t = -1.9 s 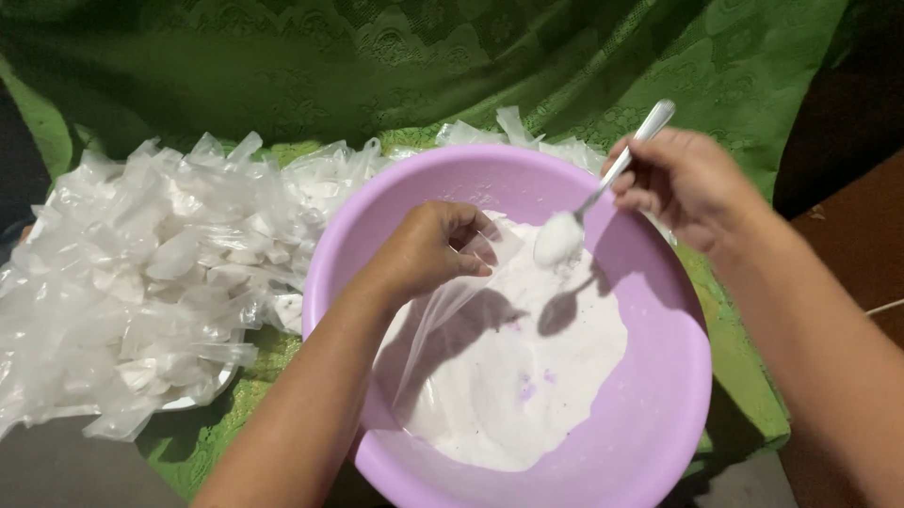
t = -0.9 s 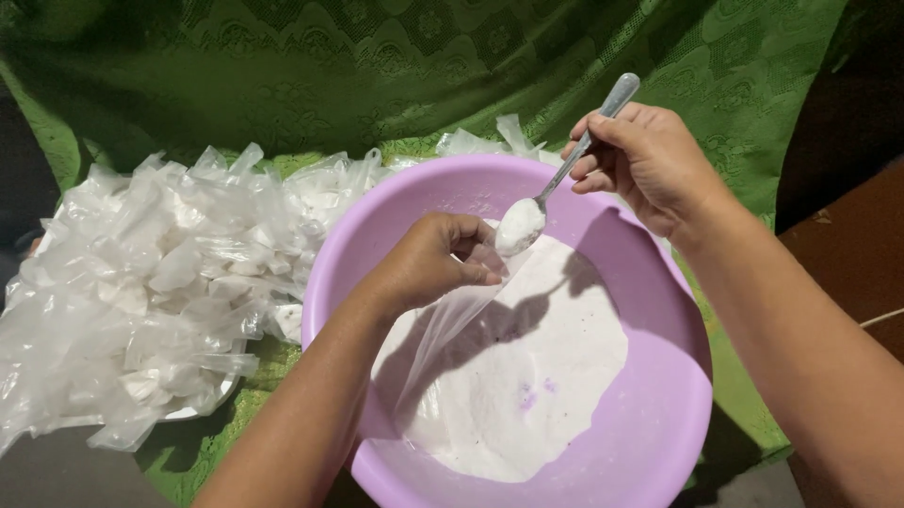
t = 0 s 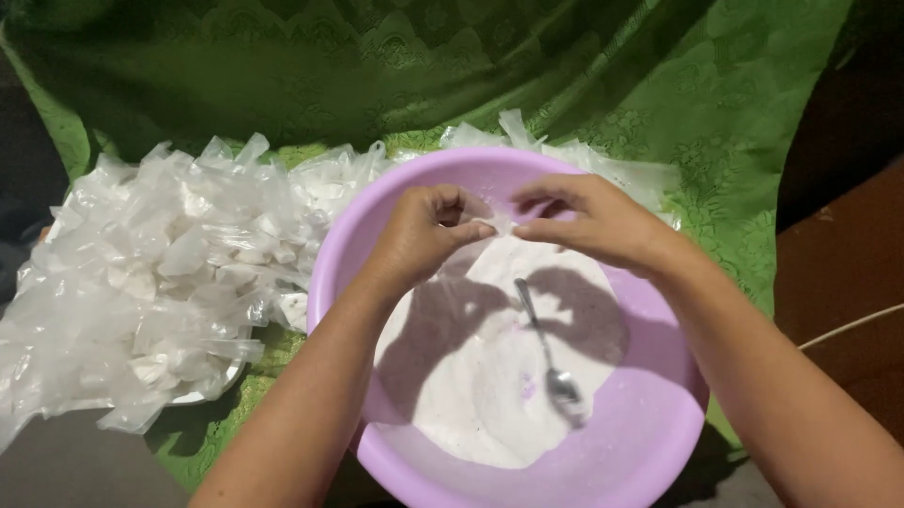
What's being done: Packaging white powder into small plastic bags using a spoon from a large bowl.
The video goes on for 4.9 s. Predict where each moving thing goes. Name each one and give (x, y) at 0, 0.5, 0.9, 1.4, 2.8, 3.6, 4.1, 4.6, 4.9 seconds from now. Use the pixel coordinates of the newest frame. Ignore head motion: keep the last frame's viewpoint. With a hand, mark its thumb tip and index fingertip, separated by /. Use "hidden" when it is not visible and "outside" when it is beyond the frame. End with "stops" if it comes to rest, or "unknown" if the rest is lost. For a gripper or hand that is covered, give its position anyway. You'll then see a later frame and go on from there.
small clear plastic bag: (463, 279) (478, 203) (494, 191) (488, 264) (350, 116) hidden hidden hidden hidden
small clear plastic bag: hidden hidden hidden hidden hidden hidden (523, 199) (519, 209) (454, 231)
left hand: (495, 231)/(488, 220) (511, 258)/(512, 231) (464, 216)/(456, 225) (484, 251)/(490, 235) (339, 142)/(335, 139) (428, 197)/(422, 175) (528, 224)/(490, 122) (491, 175)/(492, 171) (459, 164)/(454, 167)
right hand: (517, 232)/(507, 203) (493, 116)/(503, 118) (591, 93)/(576, 133) (504, 255)/(503, 256) (585, 182)/(580, 182) (543, 155)/(529, 131) (526, 145)/(528, 151) (532, 135)/(549, 160) (512, 285)/(521, 284)

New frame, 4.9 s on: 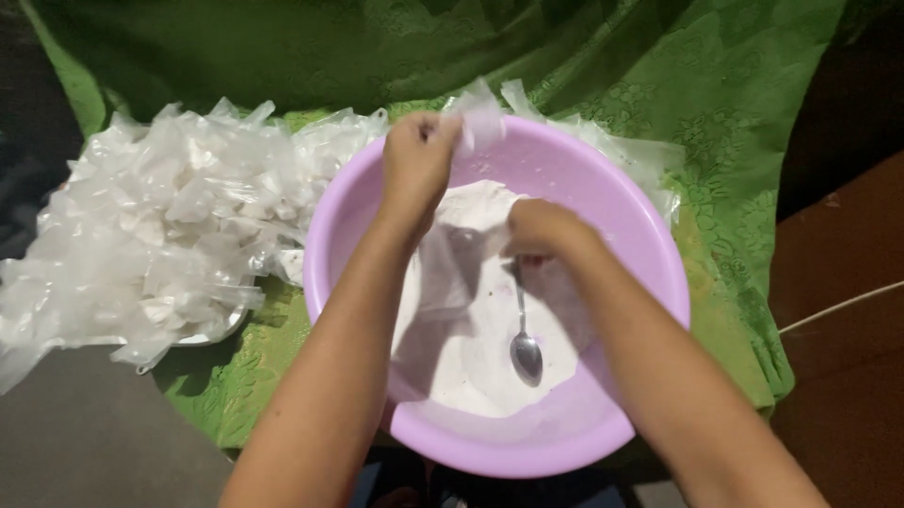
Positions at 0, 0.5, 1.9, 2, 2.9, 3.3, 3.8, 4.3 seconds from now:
metal spoon: (523, 317) (518, 309) (501, 192) (475, 204) (599, 129) (584, 128) (588, 107) (574, 100)
small clear plastic bag: (452, 190) (422, 211) (436, 206) (438, 206) (452, 224) (458, 223) (455, 217) (451, 212)
left hand: (458, 124)/(454, 128) (466, 146)/(455, 130) (474, 136)/(463, 131) (475, 134)/(471, 136) (490, 179)/(492, 191) (491, 173)/(495, 188) (490, 161)/(490, 177) (479, 146)/(486, 160)
right hand: (508, 249)/(517, 249) (510, 264)/(514, 231) (521, 155)/(519, 166) (488, 173)/(493, 185) (641, 94)/(638, 94) (621, 83)/(617, 87) (632, 55)/(616, 65) (598, 72)/(579, 84)

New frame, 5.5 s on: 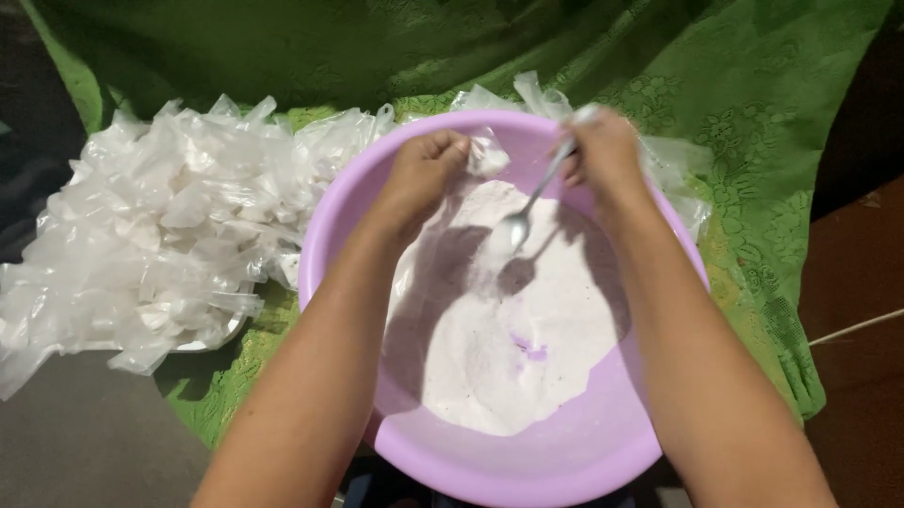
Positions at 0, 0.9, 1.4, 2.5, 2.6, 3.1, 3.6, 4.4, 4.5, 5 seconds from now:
metal spoon: (542, 186) (626, 100) (536, 333) stops
small clear plastic bag: (446, 212) (455, 215) (458, 214) (515, 198) (530, 185) (526, 163) (492, 200) (478, 207) (476, 204) (496, 180)
left hand: (468, 144)/(480, 154) (472, 142)/(480, 151) (462, 130)/(478, 133) (523, 235)/(522, 178) (535, 215)/(536, 214) (514, 195)/(505, 214) (485, 216)/(473, 202) (459, 198)/(459, 193) (463, 161)/(469, 160) (478, 203)/(485, 195)
right hand: (571, 121)/(570, 128) (733, 36)/(699, 42) (526, 142)/(519, 140) (548, 141)/(549, 141) (556, 116)/(554, 118) (598, 72)/(602, 76) (516, 202)/(508, 189) (488, 209)/(497, 223) (472, 241)/(482, 251) (519, 171)/(515, 173)

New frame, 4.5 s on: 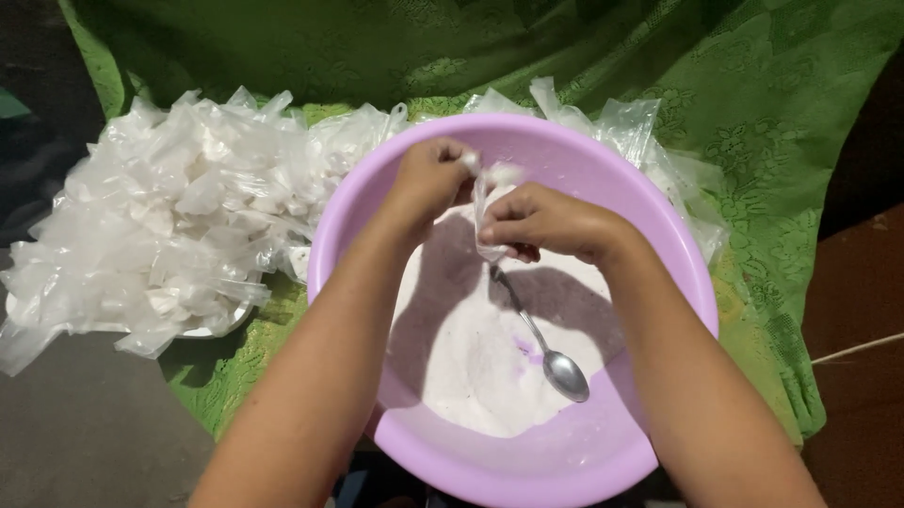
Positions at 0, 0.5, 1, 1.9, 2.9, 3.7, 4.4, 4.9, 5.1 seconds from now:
metal spoon: (538, 336) (538, 336) (538, 336) (538, 336) (538, 336) (519, 269) (557, 196) (626, 136) (617, 135)
small clear plastic bag: (486, 205) (507, 182) (319, 149) hidden hidden hidden hidden hidden hidden
small clear plastic bag: hidden hidden hidden hidden (449, 156) (437, 201) (441, 230) (449, 244) (448, 242)
left hand: (476, 161)/(481, 161) (488, 204)/(495, 196) (307, 155)/(320, 139) (696, 169)/(688, 155) (459, 119)/(424, 69) (481, 152)/(468, 132) (478, 208)/(478, 192) (492, 228)/(487, 215) (497, 224)/(489, 212)
right hand: (480, 241)/(490, 251) (531, 174)/(527, 175) (512, 194)/(502, 183) (473, 260)/(474, 241) (532, 285)/(542, 284) (511, 237)/(514, 234) (565, 148)/(562, 160) (692, 79)/(664, 103) (673, 77)/(648, 103)

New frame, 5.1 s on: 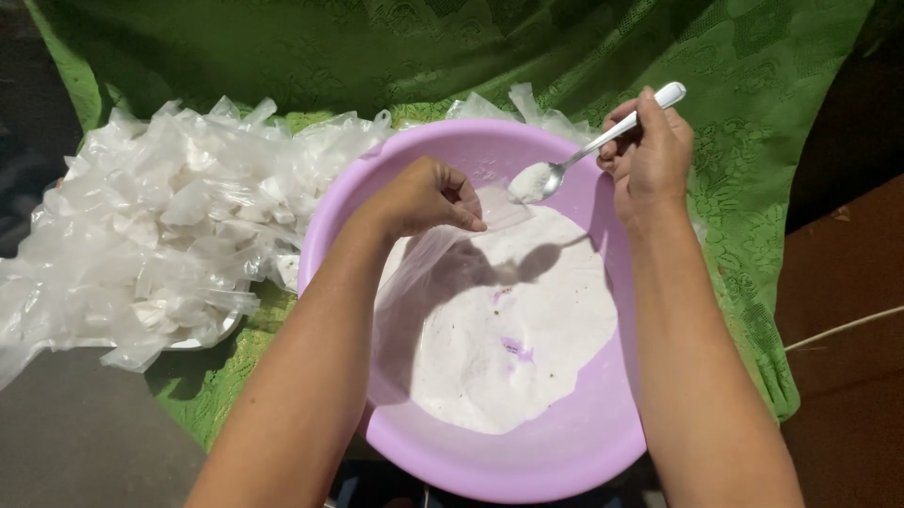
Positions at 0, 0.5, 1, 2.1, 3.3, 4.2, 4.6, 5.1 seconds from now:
metal spoon: (593, 145) (542, 138) (517, 181) (569, 130) (512, 277) stops
small clear plastic bag: (435, 251) (434, 252) (426, 243) (425, 245) (464, 206) (536, 148) (542, 156) (485, 152)
left hand: (482, 232)/(475, 221) (477, 220)/(455, 210) (449, 213)/(443, 202) (453, 222)/(443, 210) (484, 199)/(481, 168) (504, 176)/(506, 198) (516, 164)/(504, 193) (470, 127)/(458, 126)
right hand: (644, 90)/(622, 115) (572, 98)/(550, 117) (536, 155)/(529, 165) (622, 101)/(606, 106) (499, 166)/(498, 163) (654, 77)/(626, 68) (577, 109)/(584, 119) (548, 115)/(538, 154)

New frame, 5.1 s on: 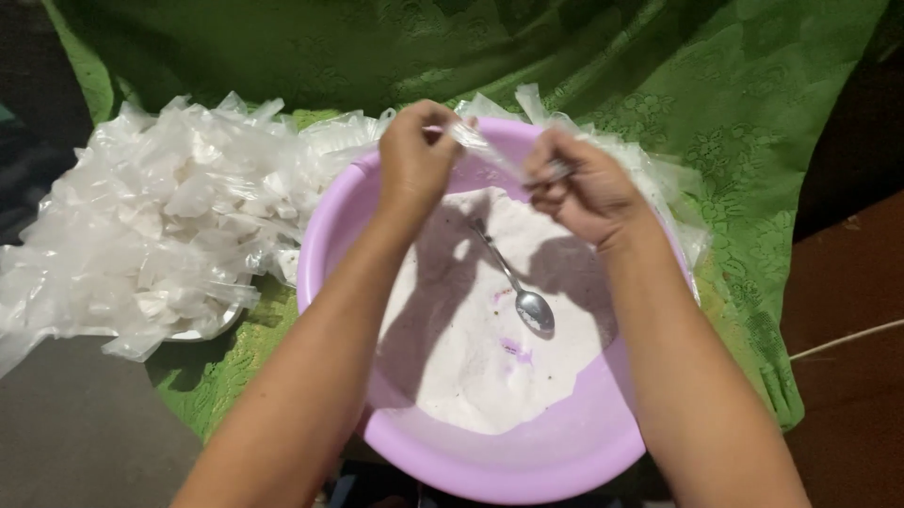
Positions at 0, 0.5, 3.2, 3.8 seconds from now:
small clear plastic bag: (489, 152) (488, 178) hidden hidden
small clear plastic bag: hidden hidden (587, 82) (506, 150)
left hand: (475, 128)/(462, 126) (468, 177)/(476, 173) (168, 383)/(141, 294) (483, 119)/(485, 107)
right hand: (552, 117)/(541, 154) (538, 125)/(520, 148) (605, 110)/(586, 91) (543, 154)/(526, 127)

